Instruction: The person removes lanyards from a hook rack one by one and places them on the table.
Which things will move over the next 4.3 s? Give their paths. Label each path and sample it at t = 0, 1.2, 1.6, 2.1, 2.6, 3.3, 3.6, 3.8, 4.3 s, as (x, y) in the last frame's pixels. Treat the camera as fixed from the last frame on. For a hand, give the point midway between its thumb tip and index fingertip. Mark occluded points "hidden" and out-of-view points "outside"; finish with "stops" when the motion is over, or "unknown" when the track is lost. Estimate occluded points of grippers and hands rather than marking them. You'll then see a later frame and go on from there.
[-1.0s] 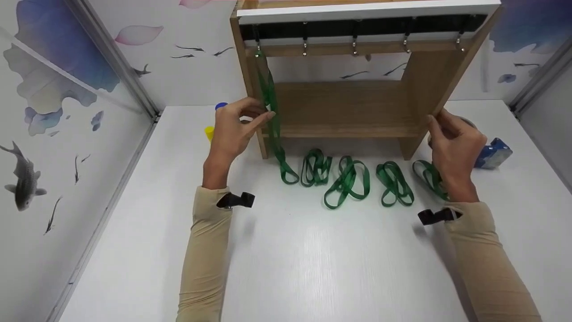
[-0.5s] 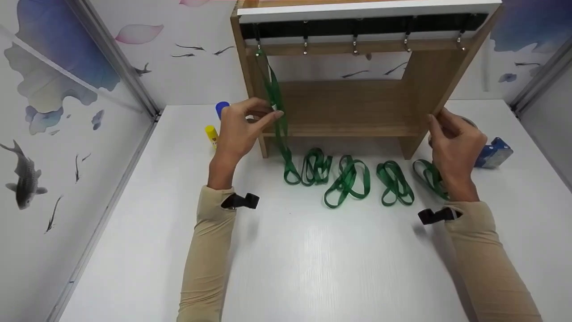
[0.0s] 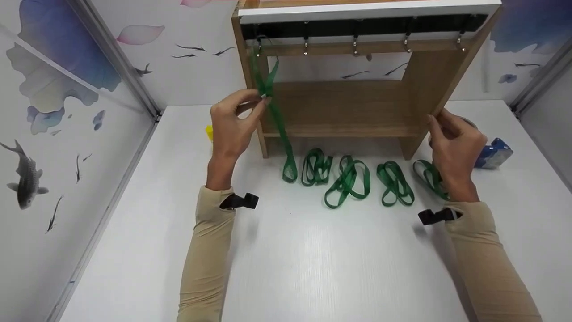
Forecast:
green lanyard: (275, 115) (269, 130) (274, 136) (273, 162) (274, 183) stops
left hand: (271, 100) (266, 104) (270, 114) (273, 139) (280, 167) (282, 170) (281, 171) (282, 171) (289, 141)

